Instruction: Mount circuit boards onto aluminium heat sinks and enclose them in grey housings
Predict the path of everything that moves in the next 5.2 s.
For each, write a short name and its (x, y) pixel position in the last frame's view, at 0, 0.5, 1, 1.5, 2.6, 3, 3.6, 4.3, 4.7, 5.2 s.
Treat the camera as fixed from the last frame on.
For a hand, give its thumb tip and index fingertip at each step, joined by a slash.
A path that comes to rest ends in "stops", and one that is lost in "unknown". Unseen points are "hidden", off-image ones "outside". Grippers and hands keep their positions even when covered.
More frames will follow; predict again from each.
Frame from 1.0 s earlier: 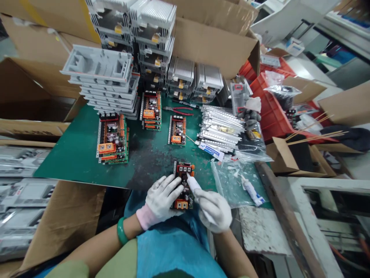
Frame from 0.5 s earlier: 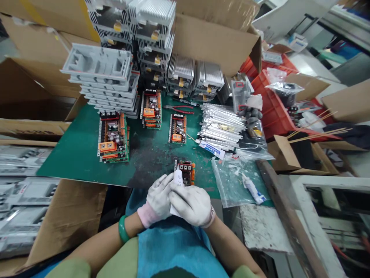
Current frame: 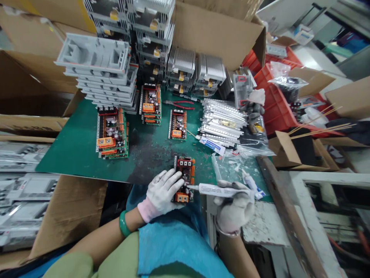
white glue tube: (219, 191) (206, 198) hidden hidden (235, 183) (226, 173) (226, 176) (227, 181) (226, 185) (225, 189)
left hand: (186, 202)/(183, 181) (186, 202)/(184, 181) (187, 203)/(184, 180) (188, 203)/(185, 180) (184, 202)/(182, 194) (183, 200)/(181, 195) stops
right hand: (240, 194)/(229, 186) (214, 199)/(210, 194) unknown

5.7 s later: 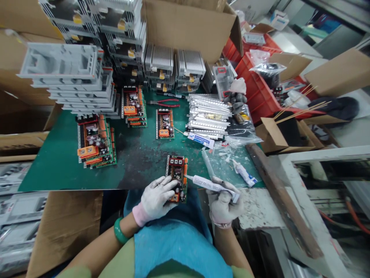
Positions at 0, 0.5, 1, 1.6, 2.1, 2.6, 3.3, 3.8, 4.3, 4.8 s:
white glue tube: (213, 186) (216, 187) (215, 190) (212, 197) hidden hidden (213, 166) (197, 163) (187, 161) (201, 171)
circuit board with orange parts: (176, 178) (177, 179) (176, 180) (176, 179) (163, 121) stops
circuit board with orange parts: (132, 101) (132, 101) (132, 101) (132, 101) (132, 101) (128, 104) (174, 181) stops
left hand: (176, 201)/(174, 196) (177, 202)/(174, 196) (177, 202)/(174, 196) (177, 203)/(174, 196) (165, 141)/(167, 129) (130, 118)/(132, 108) (178, 209)/(180, 199) (178, 206)/(174, 184) stops
right hand: (225, 191)/(223, 186) (229, 189)/(226, 185) (229, 193)/(225, 188) (224, 203)/(222, 197) unknown

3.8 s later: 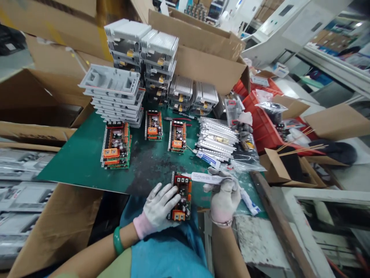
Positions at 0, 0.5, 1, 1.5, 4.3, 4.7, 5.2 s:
white glue tube: (208, 178) (199, 175) (211, 186) (193, 201) (201, 241) (178, 248) (194, 246)
right hand: (227, 179)/(218, 173) (213, 171)/(207, 168) (225, 190)/(218, 186) (192, 214)/(188, 212) (204, 254)/(202, 257) (170, 267)/(171, 269) (195, 265)/(191, 267)

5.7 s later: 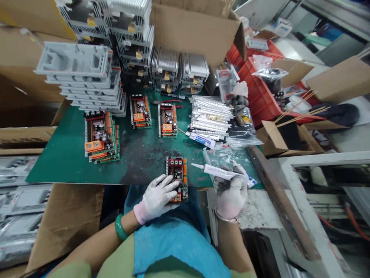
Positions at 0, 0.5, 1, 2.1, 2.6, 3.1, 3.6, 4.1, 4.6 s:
white glue tube: (223, 174) (216, 165) (216, 165) (224, 173) (177, 164) (185, 172) (214, 174) stops
circuit board with orange parts: (176, 179) (176, 179) (177, 179) (174, 170) (189, 163) (189, 163) (175, 170) (174, 172) (174, 173)
left hand: (179, 203)/(176, 195) (179, 202)/(173, 197) (178, 202)/(173, 197) (177, 192)/(174, 183) (172, 156)/(175, 146) (180, 169)/(183, 164) (176, 194)/(172, 175) (173, 190)/(171, 188) (173, 191)/(170, 190)
right hand: (239, 174)/(233, 168) (231, 163)/(225, 160) (231, 163)/(225, 159) (229, 187)/(228, 184) (176, 191)/(185, 163) (211, 178)/(191, 170) (230, 177)/(224, 177) (228, 178)/(223, 173) (226, 175)/(220, 171)

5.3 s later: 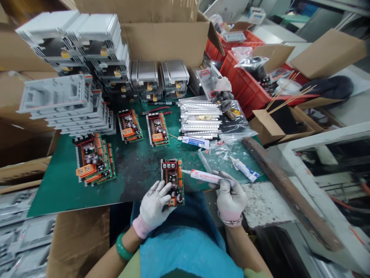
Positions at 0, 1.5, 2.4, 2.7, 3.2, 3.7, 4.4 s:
white glue tube: (208, 178) (207, 184) (207, 187) (207, 189) (206, 193) (219, 186) (212, 187)
circuit board with orange parts: (172, 182) (172, 182) (172, 183) (171, 183) (171, 184) (162, 158) (149, 127)
circuit board with orange parts: (129, 124) (129, 124) (129, 124) (129, 124) (129, 124) (129, 124) (126, 132)
left hand: (174, 201)/(172, 200) (174, 202)/(172, 198) (175, 203)/(173, 198) (175, 202)/(172, 199) (174, 203)/(172, 198) (166, 180)/(164, 171) (137, 149)/(132, 138)
right hand: (222, 179)/(219, 175) (220, 188)/(214, 183) (220, 193)/(215, 188) (219, 195)/(215, 189) (219, 197)/(214, 192) (238, 191)/(233, 187) (229, 188)/(226, 184)

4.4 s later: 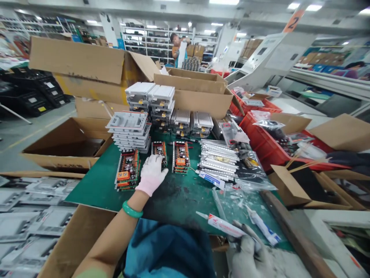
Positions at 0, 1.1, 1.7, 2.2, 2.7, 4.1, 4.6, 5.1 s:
white glue tube: (225, 226) (213, 201) (200, 198) (213, 206) (203, 222) hidden hidden (191, 276)
circuit board with orange parts: (159, 152) (189, 220) stops
left hand: (163, 168)/(162, 158) (190, 252)/(187, 217) (189, 249)/(188, 221) (190, 248)/(188, 221) (191, 248)/(188, 219) stops
right hand: (244, 233)/(241, 229) (226, 204)/(223, 200) (208, 197)/(204, 193) (223, 210)/(219, 206) (201, 234)/(196, 231) unknown

